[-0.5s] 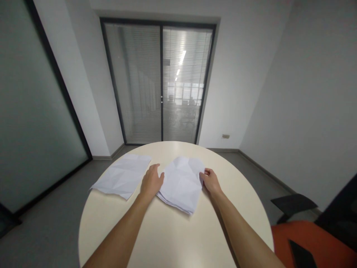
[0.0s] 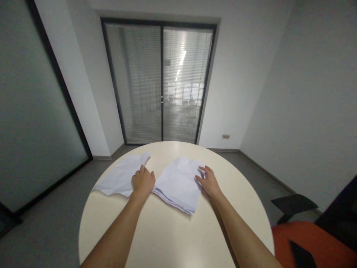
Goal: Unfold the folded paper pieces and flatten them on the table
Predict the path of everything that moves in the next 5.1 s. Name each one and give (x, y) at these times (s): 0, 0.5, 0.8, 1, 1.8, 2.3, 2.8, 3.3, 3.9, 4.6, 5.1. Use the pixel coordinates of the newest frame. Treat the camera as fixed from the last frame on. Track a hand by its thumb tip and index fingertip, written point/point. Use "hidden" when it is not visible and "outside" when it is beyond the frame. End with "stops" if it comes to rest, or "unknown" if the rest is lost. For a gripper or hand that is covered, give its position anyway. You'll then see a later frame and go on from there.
stack of creased white paper: (178, 187) (178, 187) (178, 187) (178, 187) (175, 191) (146, 178) (131, 174) (129, 171) stops
creased white paper sheet: (123, 176) (172, 177) (174, 177) (179, 181) (176, 185) (148, 174) (133, 170) stops
left hand: (152, 172)/(146, 169) (179, 188)/(189, 178) (190, 197)/(196, 185) (187, 186)/(186, 180) (157, 181)/(160, 174) (172, 186)/(169, 174) (152, 176)/(154, 171) (177, 183)/(176, 174) (175, 182)/(175, 174) (147, 176)/(148, 168) unknown
right hand: (197, 176)/(199, 167) (197, 169)/(194, 171) (197, 172)/(195, 174) (203, 173)/(201, 176) (197, 180)/(196, 172) (194, 180)/(193, 174) (187, 184)/(186, 176) (179, 184)/(182, 174) (180, 182)/(182, 172) unknown

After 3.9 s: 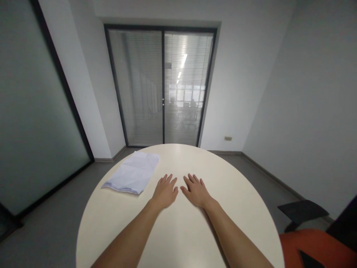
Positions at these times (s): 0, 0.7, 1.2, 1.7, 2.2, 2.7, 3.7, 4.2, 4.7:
creased white paper sheet: (133, 172) (133, 172) (132, 172) (131, 172) (130, 171) (135, 168) (183, 208) (187, 210) (190, 201)
left hand: (176, 188)/(176, 178) (148, 180)/(148, 173) unknown

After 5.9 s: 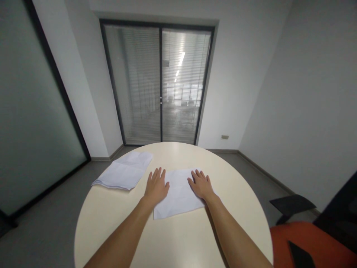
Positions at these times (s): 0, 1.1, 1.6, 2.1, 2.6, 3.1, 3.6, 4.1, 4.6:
creased white paper sheet: (181, 193) (183, 191) (179, 189) (173, 184) (174, 184) (179, 174) (184, 162) (172, 179) (177, 200)
left hand: (167, 183)/(164, 171) (178, 190)/(179, 179) (177, 188)/(175, 178) (171, 184)/(167, 175) (172, 185)/(169, 176) (166, 182)/(164, 176) (157, 166)/(153, 158) (160, 171)/(161, 165) (172, 188)/(170, 182)
right hand: (190, 179)/(192, 172) (187, 180)/(191, 172) (181, 184)/(183, 175) (196, 177)/(203, 175) (197, 177)/(200, 169) unknown

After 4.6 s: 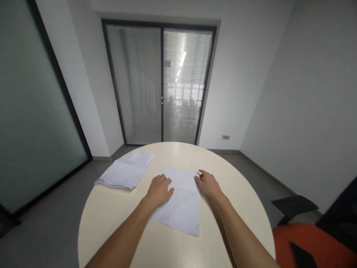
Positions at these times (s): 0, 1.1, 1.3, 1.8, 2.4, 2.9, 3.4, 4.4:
creased white paper sheet: (178, 199) (181, 207) (183, 205) (184, 208) (179, 196) (180, 189) (180, 183) (176, 175)
left hand: (173, 188)/(171, 182) (179, 194)/(183, 181) (179, 193)/(182, 182) (179, 194)/(181, 183) (172, 187)/(171, 177) (175, 188)/(176, 179) (182, 206)/(182, 184) (175, 187)/(175, 184)
right hand: (196, 176)/(197, 171) (195, 179)/(196, 175) (195, 179)/(196, 167) (182, 184)/(182, 175) (188, 182)/(187, 175) (184, 184)/(183, 176) (186, 185)/(185, 177) (190, 188)/(187, 182)

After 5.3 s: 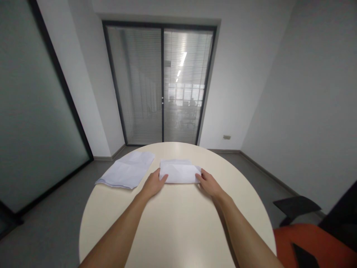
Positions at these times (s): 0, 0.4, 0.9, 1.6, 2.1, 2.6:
left hand: (167, 175)/(165, 173) (165, 175)/(163, 178) (164, 174)/(160, 178) (164, 174)/(161, 178) (164, 176)/(163, 175) (163, 175)/(162, 170)

